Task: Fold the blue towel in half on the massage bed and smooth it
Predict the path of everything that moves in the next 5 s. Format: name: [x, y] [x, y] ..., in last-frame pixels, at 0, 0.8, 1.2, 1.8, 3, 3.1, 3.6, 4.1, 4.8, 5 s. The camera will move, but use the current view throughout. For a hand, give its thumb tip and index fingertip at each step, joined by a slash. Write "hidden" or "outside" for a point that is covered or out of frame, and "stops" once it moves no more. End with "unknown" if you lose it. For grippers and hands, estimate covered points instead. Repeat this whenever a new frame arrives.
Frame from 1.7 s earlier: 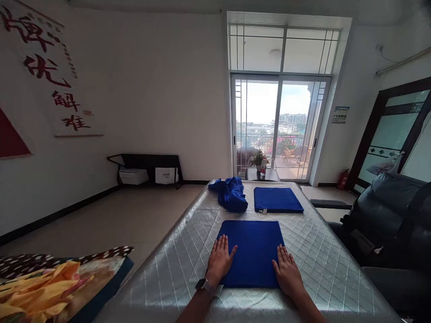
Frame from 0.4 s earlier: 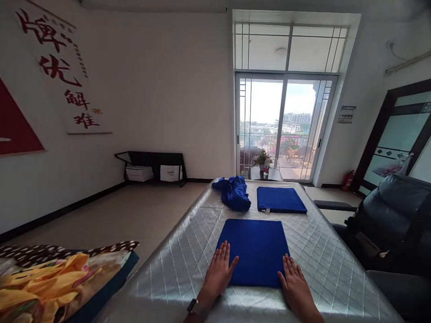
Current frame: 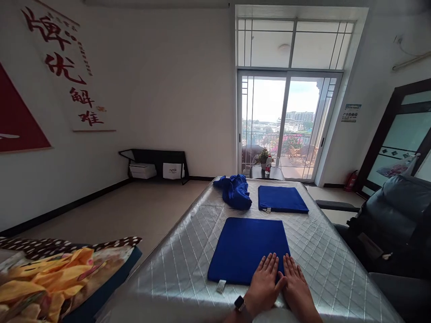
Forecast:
left hand: [284, 279]/[281, 259] [231, 266]/[221, 250] [232, 263]/[223, 249] [274, 256]/[268, 242] [236, 249]/[226, 239] [239, 247]/[229, 238] [274, 239]/[270, 230] [237, 231]/[230, 223] [237, 230]/[230, 223] [239, 229]/[234, 222]
right hand: [281, 276]/[282, 260] [282, 269]/[284, 254] [277, 258]/[281, 246] [279, 259]/[281, 247] [275, 242]/[278, 232] [275, 242]/[278, 232] [276, 243]/[278, 233] [275, 242]/[278, 232] [273, 230]/[276, 222] [274, 229]/[277, 221]

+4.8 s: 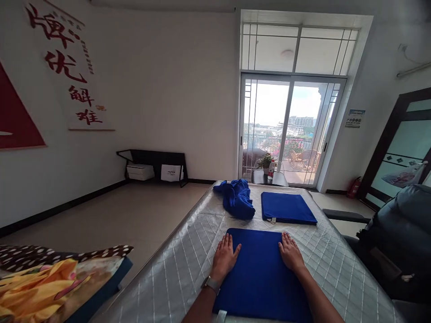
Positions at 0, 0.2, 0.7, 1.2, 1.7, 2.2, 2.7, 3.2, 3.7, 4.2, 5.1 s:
left hand: [240, 245]/[231, 236] [242, 245]/[236, 236] [290, 252]/[289, 239] [245, 237]/[239, 229] [254, 236]/[246, 228] [280, 249]/[274, 239] [243, 245]/[235, 234] [243, 245]/[236, 234] [285, 260]/[280, 246] [247, 258]/[240, 244] [263, 270]/[258, 252]
right hand: [280, 245]/[283, 235] [281, 245]/[283, 235] [283, 247]/[282, 236] [281, 245]/[283, 235] [281, 245]/[283, 234] [282, 246]/[283, 235] [282, 245]/[283, 235] [282, 257]/[284, 245] [284, 260]/[284, 247] [283, 258]/[285, 246] [284, 282]/[287, 264]

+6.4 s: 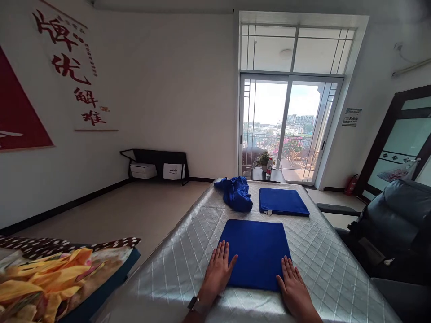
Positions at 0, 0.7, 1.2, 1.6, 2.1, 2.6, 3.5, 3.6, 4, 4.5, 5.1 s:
left hand: [237, 258]/[231, 242] [236, 268]/[228, 252] [231, 268]/[221, 252] [231, 266]/[223, 253] [281, 260]/[275, 246] [230, 254]/[222, 241] [230, 254]/[222, 242] [229, 253]/[222, 241] [266, 244]/[263, 232] [263, 231]/[260, 224] [241, 226]/[235, 219]
right hand: [280, 276]/[282, 260] [280, 277]/[282, 261] [281, 270]/[284, 255] [278, 260]/[281, 247] [280, 261]/[281, 249] [279, 261]/[282, 248] [273, 235]/[276, 227] stops

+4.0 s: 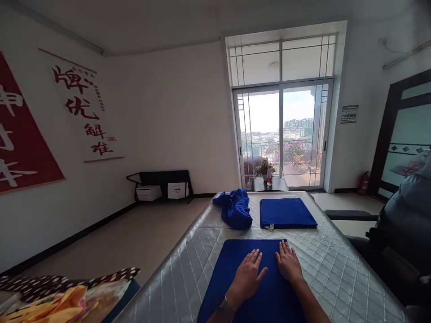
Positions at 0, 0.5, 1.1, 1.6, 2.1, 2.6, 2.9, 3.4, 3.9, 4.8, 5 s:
left hand: [266, 269]/[263, 254] [264, 252]/[260, 242] [238, 248]/[231, 240] [237, 249]/[232, 241] [237, 249]/[230, 241] [278, 254]/[275, 245] [269, 254]/[263, 244] [234, 253]/[227, 244] [249, 258]/[247, 247] [204, 306]/[207, 287] outside/[211, 321]
right hand: [277, 254]/[280, 243] [279, 255]/[281, 244] [278, 255]/[281, 244] [275, 250]/[279, 240] [276, 250]/[280, 240] [278, 252]/[280, 240] [277, 250]/[280, 239] [278, 250]/[279, 239] [279, 274]/[282, 258] [285, 293]/[279, 290] outside

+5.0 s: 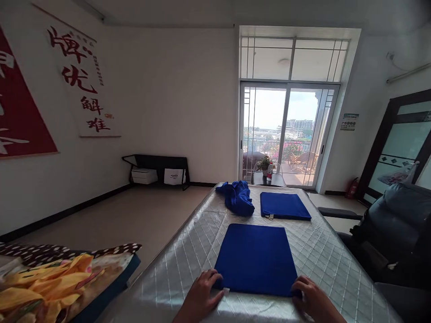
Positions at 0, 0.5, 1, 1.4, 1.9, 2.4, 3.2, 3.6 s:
blue towel with white tag: [256, 257] [257, 253] [259, 249] [272, 272] [280, 257] [281, 283] [267, 293] [262, 297]
left hand: [221, 292]/[224, 282] [223, 298]/[224, 282] [214, 258]/[216, 255] [210, 226]/[212, 220] [202, 238]/[206, 233] [219, 229]/[218, 228] unknown
right hand: [297, 297]/[291, 296] [295, 277]/[290, 276] [308, 255]/[302, 247] [330, 227]/[328, 219] unknown

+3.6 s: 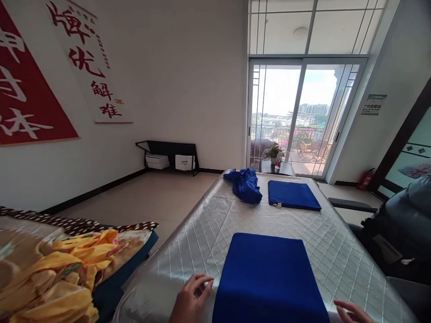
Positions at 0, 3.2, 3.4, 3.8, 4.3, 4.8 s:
blue towel with white tag: [269, 283] [295, 310] [284, 294] [277, 280] [273, 261] [268, 245]
left hand: [216, 279]/[217, 281] [197, 279]/[195, 269] [221, 250]/[218, 250] [239, 234]/[242, 235] [241, 224]/[244, 219] [244, 214]/[248, 212]

